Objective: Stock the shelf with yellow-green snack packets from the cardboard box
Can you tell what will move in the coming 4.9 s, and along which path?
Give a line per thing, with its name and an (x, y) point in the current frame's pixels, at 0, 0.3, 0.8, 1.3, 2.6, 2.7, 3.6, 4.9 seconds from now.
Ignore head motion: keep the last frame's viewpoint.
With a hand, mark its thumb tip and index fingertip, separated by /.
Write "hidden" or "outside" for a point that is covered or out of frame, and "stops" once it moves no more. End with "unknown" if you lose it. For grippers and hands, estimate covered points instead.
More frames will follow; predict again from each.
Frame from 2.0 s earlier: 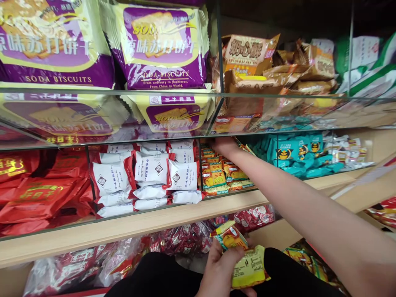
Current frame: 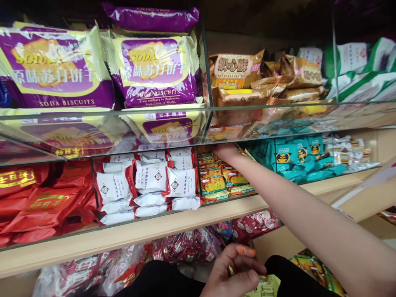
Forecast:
yellow-green snack packet: (265, 287) (254, 277) (236, 244) (231, 242) (240, 276) (244, 288) (257, 248) (249, 248)
left hand: (256, 275)/(255, 257) (248, 271)/(246, 248) (234, 248)/(225, 226) (224, 233)/(222, 226) (231, 239)/(230, 227) (237, 247)/(233, 231) (253, 264)/(241, 234) (248, 253)/(240, 236)
right hand: (206, 144)/(204, 134) (206, 147)/(205, 135) (238, 202)/(237, 197) (249, 242)/(245, 245) (251, 256)/(241, 234) (249, 257)/(240, 253) (270, 243)/(260, 227) (209, 145)/(211, 143)

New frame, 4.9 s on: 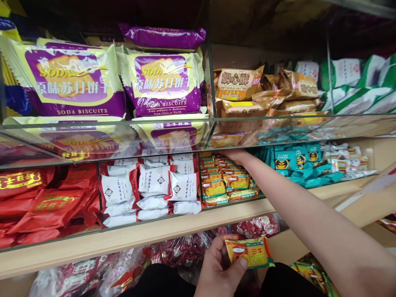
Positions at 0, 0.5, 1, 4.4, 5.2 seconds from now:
yellow-green snack packet: (249, 253) (251, 255) (247, 250) (239, 154) (259, 245)
left hand: (248, 258)/(240, 241) (249, 260)/(241, 243) (246, 255)/(239, 237) (251, 271)/(258, 264) (235, 241)/(237, 248)
right hand: (210, 149)/(213, 148) (212, 146)/(211, 148) (213, 144)/(211, 138) (238, 156)/(237, 149) (274, 248)/(270, 234)

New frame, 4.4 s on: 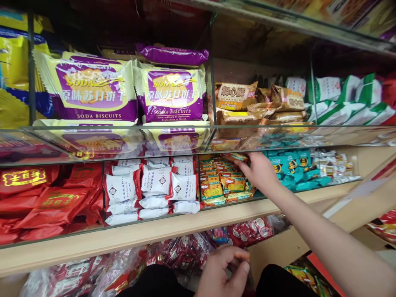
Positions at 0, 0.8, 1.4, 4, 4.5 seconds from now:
yellow-green snack packet: (236, 158) (254, 244) (248, 250) hidden (250, 253)
left hand: (246, 269)/(253, 263) (232, 240)/(234, 246) (231, 240)/(239, 242) (239, 247)/(239, 247) (246, 255)/(239, 233)
right hand: (235, 160)/(235, 153) (267, 246)/(264, 234) (265, 245)/(253, 234) (225, 140)/(222, 136) (266, 247)/(262, 238)

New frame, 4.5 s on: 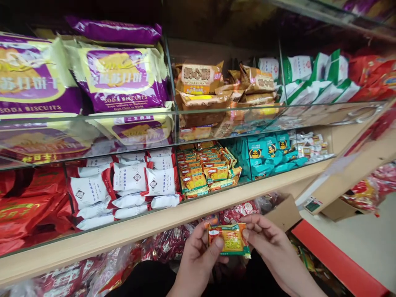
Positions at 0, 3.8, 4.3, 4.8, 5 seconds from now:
bunch of yellow-green snack packets: hidden hidden hidden (288, 256) (314, 260)

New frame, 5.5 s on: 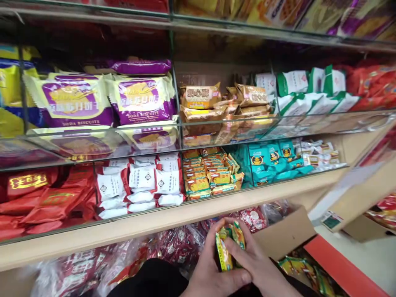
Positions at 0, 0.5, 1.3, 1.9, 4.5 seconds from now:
bunch of yellow-green snack packets: (228, 246) (227, 284) (214, 262) (212, 258) (215, 259)
yellow-green snack packet: hidden (239, 248) (233, 243) (231, 230) hidden
left hand: (249, 275)/(228, 222) (217, 254)/(233, 254) (216, 241)/(218, 245) (208, 233)/(214, 236) (216, 243)/(216, 236)
right hand: (226, 236)/(223, 222) (243, 224)/(223, 218) (244, 223)/(228, 223) (243, 244)/(237, 227) (218, 141)/(215, 134)

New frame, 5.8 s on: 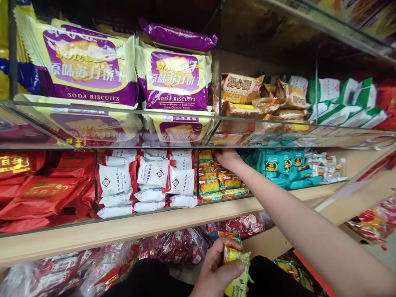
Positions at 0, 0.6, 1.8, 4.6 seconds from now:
bunch of yellow-green snack packets: (237, 271) (235, 270) (228, 259) (233, 265)
left hand: (243, 263)/(239, 251) (242, 257)/(235, 254) (222, 226)/(220, 218) (232, 240)/(230, 234)
right hand: (212, 149)/(210, 142) (207, 155)/(212, 147) (245, 236)/(242, 220) unknown

